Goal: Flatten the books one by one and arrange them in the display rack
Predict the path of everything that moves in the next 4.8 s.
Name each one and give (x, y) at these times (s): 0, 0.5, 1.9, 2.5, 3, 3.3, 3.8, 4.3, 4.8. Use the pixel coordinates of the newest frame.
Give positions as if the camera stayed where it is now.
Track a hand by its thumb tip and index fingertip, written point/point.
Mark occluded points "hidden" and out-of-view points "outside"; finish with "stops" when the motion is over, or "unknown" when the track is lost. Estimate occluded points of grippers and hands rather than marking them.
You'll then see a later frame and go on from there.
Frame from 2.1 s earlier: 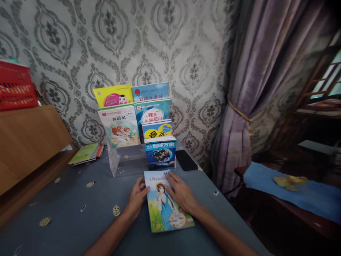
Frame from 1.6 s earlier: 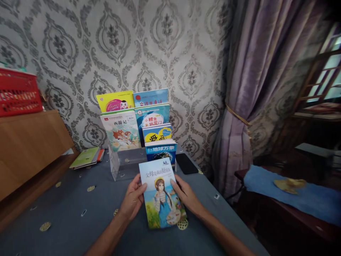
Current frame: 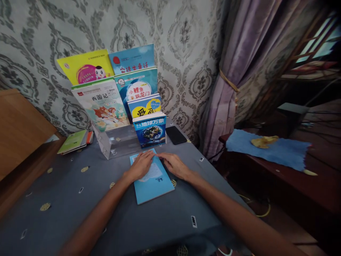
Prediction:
blue book with girl on cover: (151, 176) (150, 175) (148, 171) (150, 174) (159, 203) (168, 227) (155, 175) (147, 161) (144, 168)
left hand: (152, 160)/(157, 155) (154, 162)/(159, 156) (133, 210)/(145, 202) (137, 209)/(146, 195) outside/(158, 216) (147, 254)/(164, 238) (132, 176)/(138, 176) (127, 151)/(136, 152) (128, 151)/(133, 155)
right hand: (165, 160)/(152, 156) (165, 157)/(156, 149) (135, 188)/(128, 182) (147, 161)/(145, 153) (155, 185)/(149, 170) (162, 203)/(155, 183) (180, 170)/(164, 177) (161, 164)/(157, 164) (153, 160)/(150, 163)

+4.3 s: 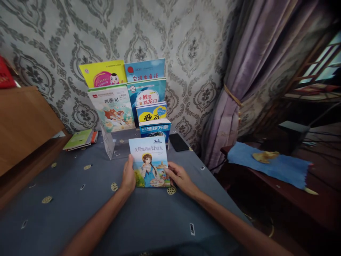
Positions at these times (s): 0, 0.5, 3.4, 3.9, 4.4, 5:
blue book with girl on cover: (150, 164) (146, 170) (143, 171) (144, 175) (145, 176) (146, 177)
left hand: (132, 153)/(140, 155) (132, 153)/(136, 157) (136, 159)/(135, 162) (138, 163)/(133, 161) unknown
right hand: (163, 168)/(159, 168) (156, 163)/(152, 167) (157, 194)/(144, 183) (161, 194)/(160, 197) (155, 168)/(153, 166) (155, 158)/(157, 151)

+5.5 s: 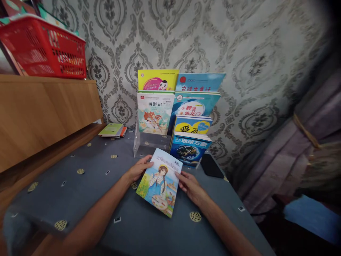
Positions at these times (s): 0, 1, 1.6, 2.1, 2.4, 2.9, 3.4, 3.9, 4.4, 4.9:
blue book with girl on cover: (160, 182) (159, 166) (157, 157) (152, 139) (150, 125) (151, 123) (151, 128) stops
left hand: (155, 164)/(156, 160) (149, 169)/(154, 162) (148, 162)/(150, 155) (143, 136)/(142, 133) (143, 127)/(141, 122) unknown
right hand: (172, 174)/(173, 173) (170, 179)/(170, 182) (165, 168)/(165, 167) (164, 142)/(162, 137) (164, 130)/(162, 125) (163, 131)/(161, 130) (163, 133)/(159, 131) (161, 136)/(166, 127) (160, 136)/(165, 126) (160, 138)/(162, 130)

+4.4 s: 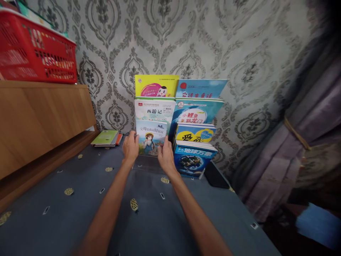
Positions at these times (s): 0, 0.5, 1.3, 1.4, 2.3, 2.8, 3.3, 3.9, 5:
left hand: (137, 136)/(138, 136) (138, 137)/(136, 131) (138, 138)/(135, 126) (138, 138)/(135, 126) (138, 136)/(137, 124) (139, 137)/(137, 123) (138, 136)/(138, 123) (139, 135)/(138, 120) (118, 145)/(115, 141)
right hand: (159, 146)/(164, 134) (160, 147)/(162, 138) (159, 147)/(161, 137) (159, 147)/(161, 136) (160, 146)/(162, 134) (160, 146)/(162, 135) (160, 145)/(164, 135) (162, 143)/(167, 130) (128, 184)/(122, 181)

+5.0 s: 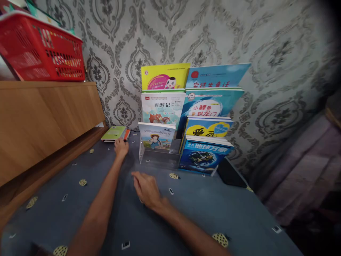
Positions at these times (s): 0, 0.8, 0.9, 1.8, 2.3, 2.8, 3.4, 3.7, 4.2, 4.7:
green book with boy on cover: (113, 133) (115, 132) (115, 132) (116, 145) (116, 149) (116, 160) (121, 172) (130, 184) (152, 203) (207, 236)
left hand: (126, 141)/(123, 137) (117, 141)/(117, 139) (118, 140)/(117, 139) (117, 144)/(114, 143) (110, 148)/(107, 146) (117, 151)/(115, 149) (117, 160)/(115, 158) (119, 169)/(117, 168) (134, 182)/(131, 180) (166, 200)/(163, 198)
right hand: (136, 178)/(130, 176) (134, 188)/(131, 190) (134, 188)/(131, 189) (134, 187)/(130, 188) (134, 186)/(129, 187) (135, 184)/(129, 181) (144, 200)/(138, 201) (158, 201)/(149, 198) (185, 198)/(176, 193) (197, 195)/(187, 188)

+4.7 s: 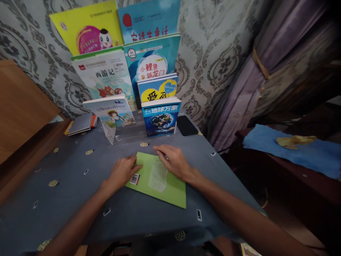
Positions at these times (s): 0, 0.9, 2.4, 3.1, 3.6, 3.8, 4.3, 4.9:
green book with boy on cover: (157, 178) (176, 176) (182, 214) (185, 178) (170, 168) stops
left hand: (139, 166)/(136, 165) (152, 164)/(152, 157) (173, 225)/(178, 197) (162, 179)/(165, 176) (151, 159)/(149, 149) (147, 158)/(149, 150) (150, 157)/(154, 150) (151, 155)/(154, 151)
right hand: (158, 152)/(150, 150) (174, 169)/(168, 157) (209, 223)/(200, 200) (195, 199)/(185, 191) (186, 173)/(189, 178) (190, 169)/(190, 173) (146, 160)/(146, 146) (174, 144)/(170, 142)

